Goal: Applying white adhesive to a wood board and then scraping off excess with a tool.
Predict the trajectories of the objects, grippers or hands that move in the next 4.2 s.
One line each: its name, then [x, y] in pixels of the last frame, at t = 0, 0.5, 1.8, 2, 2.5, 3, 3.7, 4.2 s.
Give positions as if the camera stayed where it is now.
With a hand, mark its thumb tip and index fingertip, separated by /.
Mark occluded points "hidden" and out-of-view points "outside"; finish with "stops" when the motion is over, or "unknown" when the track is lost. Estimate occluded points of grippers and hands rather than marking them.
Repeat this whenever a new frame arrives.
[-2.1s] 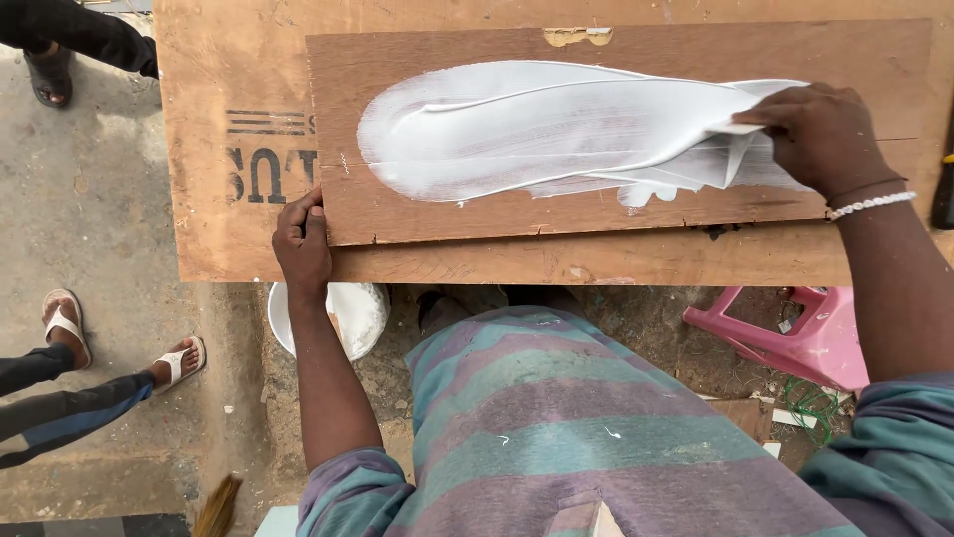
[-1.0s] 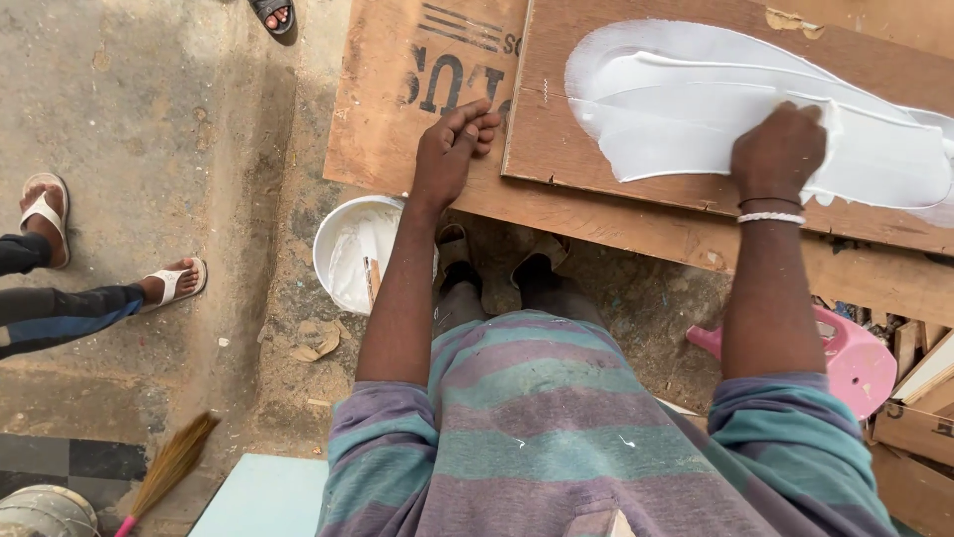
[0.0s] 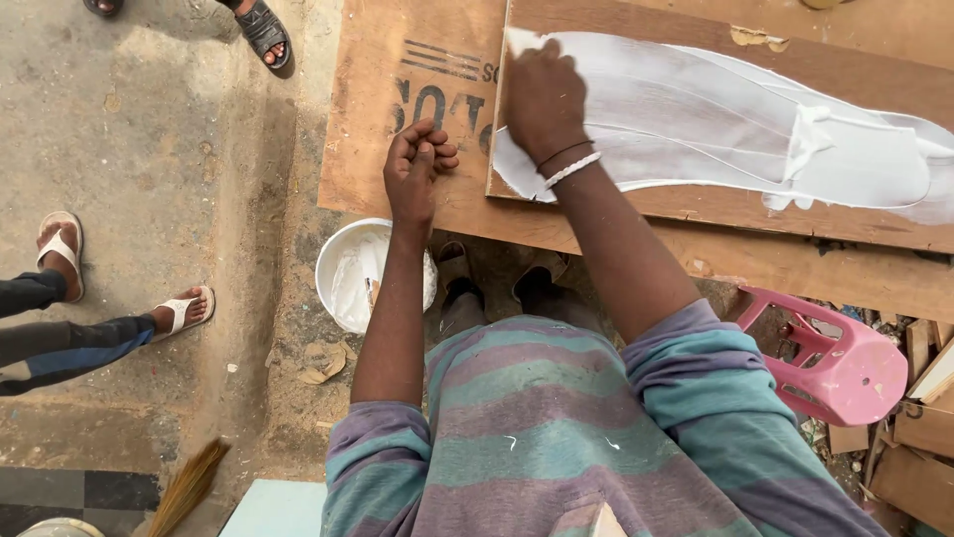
small white rectangular scraper card: [523, 43] [694, 96] [800, 133] [654, 164] [831, 143] [823, 146] [928, 160] outside
left hand: [427, 144]/[430, 124] [427, 143]/[432, 124] [402, 142]/[420, 126] [405, 142]/[422, 127] [436, 141]/[443, 129] [477, 137]/[487, 131] [489, 130]/[493, 126] [487, 125]/[490, 127]
right hand: [538, 86]/[543, 78] [676, 120]/[687, 117] [783, 156]/[794, 149] [659, 197]/[668, 182] [824, 162]/[832, 148] [821, 175]/[825, 158] [917, 192]/[920, 177] [948, 201]/outside

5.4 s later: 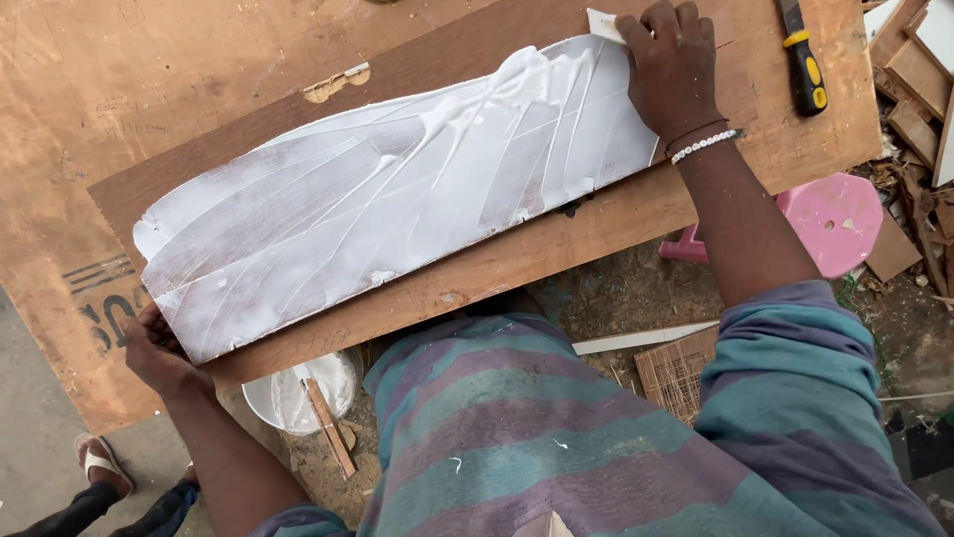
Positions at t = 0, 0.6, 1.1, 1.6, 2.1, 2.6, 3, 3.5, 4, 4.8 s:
small white rectangular scraper card: [608, 27] [630, 52] [649, 19] [358, 132] [200, 231] [370, 113] [261, 273] [655, 76] [668, 184] [206, 167]
left hand: [121, 323]/[167, 298] [122, 325]/[168, 300] [127, 323]/[167, 297] [137, 305]/[157, 290] [97, 264]/[108, 248] [96, 266]/[112, 252] [89, 272]/[105, 256] [115, 290]/[136, 276] [108, 301]/[134, 287] [120, 304]/[133, 284]
right hand: [633, 53]/[625, 34] [649, 86]/[636, 68] [639, 53]/[648, 40] [378, 148]/[378, 131] [236, 243]/[234, 226] [382, 146]/[391, 141] [250, 255]/[264, 254] [681, 62]/[655, 71] [697, 195]/[668, 168] [247, 192]/[254, 185]

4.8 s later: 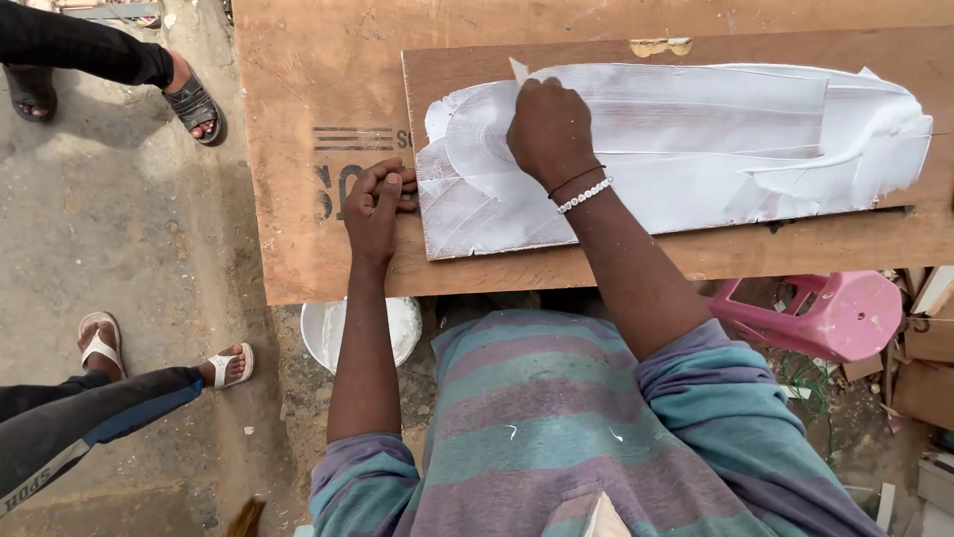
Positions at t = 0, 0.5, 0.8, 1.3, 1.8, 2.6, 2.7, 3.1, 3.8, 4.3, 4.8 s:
small white rectangular scraper card: [520, 73] [727, 66] outside [580, 55] [741, 108] [742, 73] [679, 36] [633, 75] [640, 63] [637, 56] [805, 104]
right hand: [546, 110]/[553, 107] [699, 101]/[706, 105] [615, 28]/[625, 32] [575, 94]/[583, 89] [722, 115]/[731, 114] [719, 108]/[726, 109] [677, 84]/[684, 82] [660, 91]/[650, 61] [663, 80]/[651, 53] [662, 71]/[651, 50] [789, 126]/[798, 120]

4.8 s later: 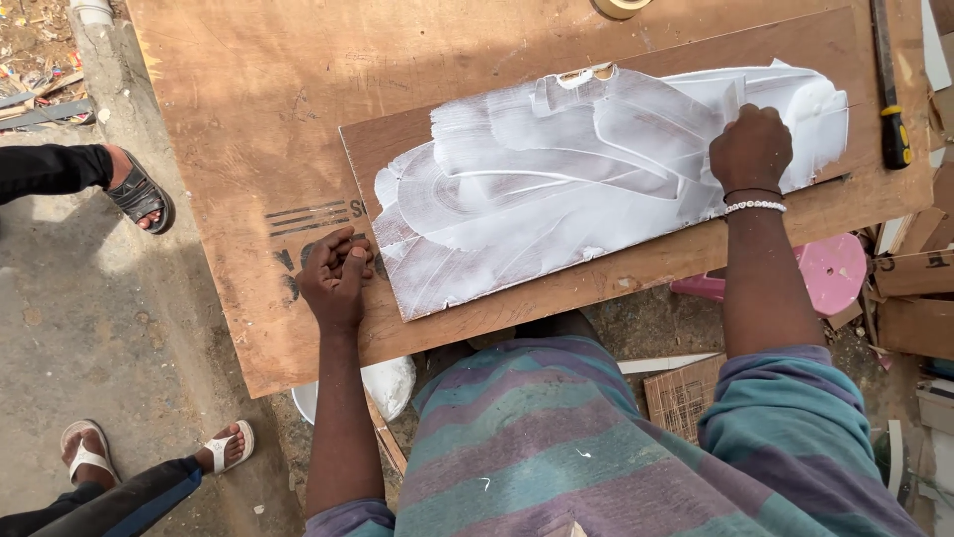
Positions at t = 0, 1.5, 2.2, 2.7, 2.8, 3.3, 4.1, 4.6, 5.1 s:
small white rectangular scraper card: [733, 100] [498, 80] [433, 160] [428, 93] [327, 112] [669, 146] [619, 167] [556, 182] [389, 343]
left hand: [358, 246]/[350, 230] [356, 255]/[351, 232] [305, 265]/[295, 257] [316, 262]/[310, 251] [316, 261]/[309, 250] [313, 262]/[310, 249] [263, 273]/[283, 254] [245, 281]/[280, 255] [251, 282]/[281, 257]
right hand: [724, 122]/[730, 115] [510, 114]/[515, 115] [460, 186]/[464, 171] [437, 136]/[445, 132] [351, 152]/[357, 144] [652, 169]/[666, 160] [608, 193]/[616, 182] [577, 213]/[577, 198] [436, 357]/[427, 340]

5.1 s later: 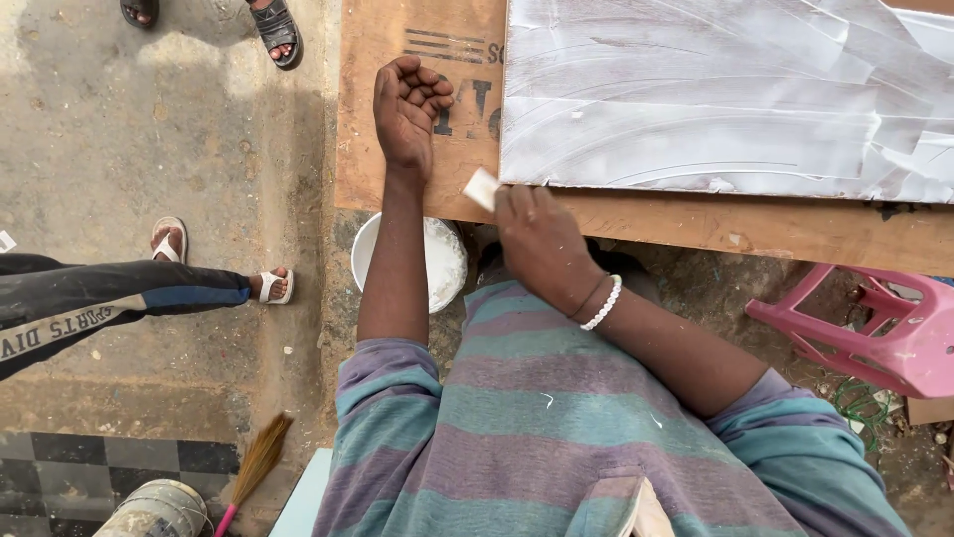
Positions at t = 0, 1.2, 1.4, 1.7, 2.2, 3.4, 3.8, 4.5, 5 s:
small white rectangular scraper card: [484, 189] [926, 98] [865, 86] outside [869, 10] outside outside outside outside
left hand: [383, 72]/[415, 63] [480, 154]/[479, 141] [480, 159]/[478, 144] [481, 163]/[476, 144] [485, 167]/[481, 149] [480, 176]/[472, 161] [477, 176]/[470, 161] [481, 176]/[479, 162] [491, 176]/[483, 161]
right hand: [524, 222]/[521, 201] [933, 107]/[950, 96] [873, 87]/[907, 79] outside outside outside outside outside outside

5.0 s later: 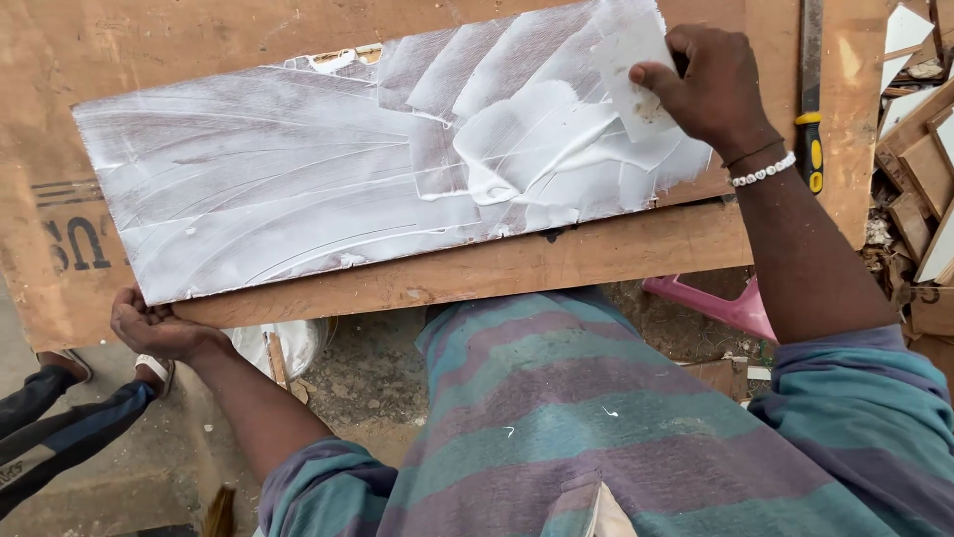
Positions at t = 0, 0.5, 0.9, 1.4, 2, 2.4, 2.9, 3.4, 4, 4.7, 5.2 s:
small white rectangular scraper card: [638, 79] [488, 135] [379, 176] [664, 46] outside [782, 12] [722, 38] [743, 39] [744, 56] [754, 94] [701, 1]
left hand: [121, 310]/[128, 291] [124, 311]/[134, 288] [119, 315]/[127, 288] [124, 312]/[132, 286] [124, 306]/[132, 284] [124, 307]/[135, 283] [122, 306]/[136, 286] [127, 308]/[131, 286] [127, 308]/[132, 287] [131, 314]/[138, 297] [136, 314]/[152, 290]

